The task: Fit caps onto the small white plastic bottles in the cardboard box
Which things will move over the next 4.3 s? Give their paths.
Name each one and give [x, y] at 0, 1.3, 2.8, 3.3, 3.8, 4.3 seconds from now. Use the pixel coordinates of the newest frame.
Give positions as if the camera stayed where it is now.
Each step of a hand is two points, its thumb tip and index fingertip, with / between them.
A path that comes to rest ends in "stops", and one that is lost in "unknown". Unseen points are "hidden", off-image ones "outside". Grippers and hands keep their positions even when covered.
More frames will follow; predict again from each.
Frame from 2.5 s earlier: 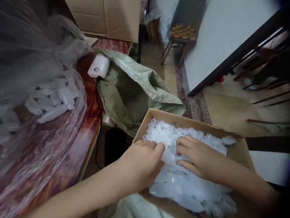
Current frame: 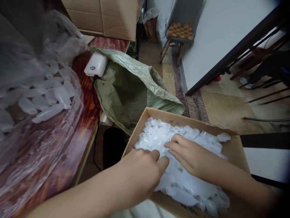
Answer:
small white plastic bottle: hidden [160, 154] [149, 127] stops
small white plastic bottle: hidden hidden hidden [161, 146] [166, 155] [167, 169]
translucent plastic cap: hidden hidden hidden [179, 140] [180, 156] [183, 175]
left hand: [154, 172]/[163, 167] [166, 133]/[153, 169] [167, 193]/[160, 182] [162, 147]/[158, 152] [163, 141]/[152, 159] [162, 152]/[149, 167]
right hand: [172, 150]/[169, 152] [191, 159]/[180, 155] [167, 152]/[166, 153] [179, 145]/[175, 138] [193, 164]/[177, 153] [184, 183]/[178, 167]

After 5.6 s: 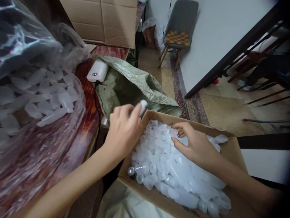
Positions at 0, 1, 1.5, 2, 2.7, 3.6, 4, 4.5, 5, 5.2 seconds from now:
small white plastic bottle: hidden [157, 148] [159, 156] [162, 163] hidden hidden hidden hidden hidden hidden
translucent plastic cap: [174, 133] [172, 148] [171, 157] [175, 168] hidden hidden hidden hidden hidden hidden
small white plastic bottle: hidden hidden hidden hidden hidden [172, 160] [149, 128] [155, 139] stops
translucent plastic cap: hidden hidden hidden hidden hidden [184, 126] [179, 136] [171, 144] [176, 141] [177, 143]
left hand: [138, 121]/[142, 108] [158, 138]/[151, 155] [157, 146]/[151, 161] [159, 151]/[150, 167] [168, 169]/[161, 170] [174, 169]/[173, 159] [164, 134]/[157, 133] [162, 131]/[159, 149] [167, 136]/[161, 142] [167, 136]/[159, 143]
right hand: [175, 137]/[174, 130] [175, 152]/[167, 147] [174, 159]/[171, 159] [174, 187]/[170, 156] [168, 175]/[167, 178] [182, 127]/[180, 121] [178, 138]/[178, 133] [174, 152]/[169, 147] [170, 144]/[169, 139] [174, 143]/[174, 148]

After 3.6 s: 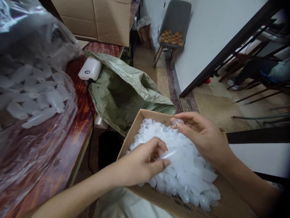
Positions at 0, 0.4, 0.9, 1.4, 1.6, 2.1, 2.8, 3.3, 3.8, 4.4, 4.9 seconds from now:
small white plastic bottle: [167, 157] [144, 126] [150, 137] [148, 135] [148, 137] [145, 140] [144, 126] hidden hidden hidden hidden
translucent plastic cap: [178, 123] [173, 133] [166, 141] [170, 138] [171, 140] [163, 146] [162, 128] hidden hidden hidden hidden
translucent plastic cap: hidden hidden hidden hidden hidden hidden hidden hidden [173, 122] [174, 141] [170, 143]
left hand: [169, 165]/[168, 156] [158, 132]/[152, 131] [157, 129]/[154, 147] [161, 133]/[156, 140] [161, 134]/[153, 140] [151, 130]/[143, 141] [150, 122]/[143, 123] [169, 170]/[169, 168] [166, 161]/[167, 158] [165, 128]/[154, 150] [159, 126]/[142, 141]
right hand: [176, 124]/[174, 118] [172, 135]/[172, 130] [168, 149]/[163, 144] [164, 141]/[163, 137] [169, 140]/[168, 145] [175, 170]/[163, 142] [166, 139]/[163, 133] [166, 148]/[163, 149] [174, 124]/[174, 118] [175, 146]/[173, 142] [184, 163]/[167, 134]

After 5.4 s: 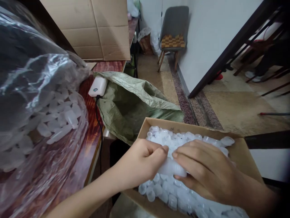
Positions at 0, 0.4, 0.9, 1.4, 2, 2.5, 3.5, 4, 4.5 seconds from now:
small white plastic bottle: [166, 166] [162, 142] hidden hidden hidden hidden hidden hidden hidden
translucent plastic cap: [181, 170] [173, 143] hidden hidden hidden hidden hidden hidden hidden
small white plastic bottle: hidden hidden hidden hidden hidden hidden [165, 144] [165, 148] [172, 158]
translucent plastic cap: hidden hidden hidden hidden [175, 138] [186, 138] [179, 144] [182, 151] [186, 160]
small white plastic bottle: hidden hidden hidden hidden hidden hidden [157, 127] [160, 128] [168, 133]
left hand: [166, 145]/[152, 167] [164, 144]/[154, 146] [184, 172]/[174, 171] [212, 217]/[212, 202] outside/[201, 179] outside/[200, 188] [165, 126]/[163, 136] [168, 131]/[165, 135] [175, 134]/[170, 144]
right hand: [177, 181]/[174, 161] [174, 133]/[182, 161] [164, 163]/[164, 163] [170, 162]/[164, 158] [170, 138]/[172, 134] [176, 123]/[177, 132] [179, 151]/[178, 146] [188, 182]/[173, 143] [182, 170]/[179, 156]

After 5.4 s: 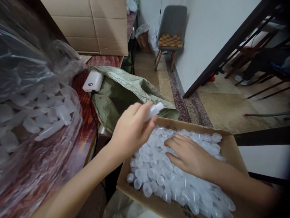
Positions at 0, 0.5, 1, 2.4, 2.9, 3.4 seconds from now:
small white plastic bottle: [153, 111] [167, 137] [170, 148] hidden hidden hidden
translucent plastic cap: hidden [187, 130] [184, 151] hidden hidden hidden
translucent plastic cap: hidden hidden hidden hidden [189, 128] [181, 144]
left hand: [154, 117]/[154, 106] [172, 139]/[171, 140] [174, 134]/[156, 150] [207, 196]/[192, 191] [220, 190]/[226, 176] [180, 154]/[163, 157]
right hand: [169, 151]/[169, 150] [185, 134]/[183, 125] [204, 172]/[182, 145] [181, 149]/[176, 151] [179, 128]/[176, 126] [185, 146]/[174, 139]

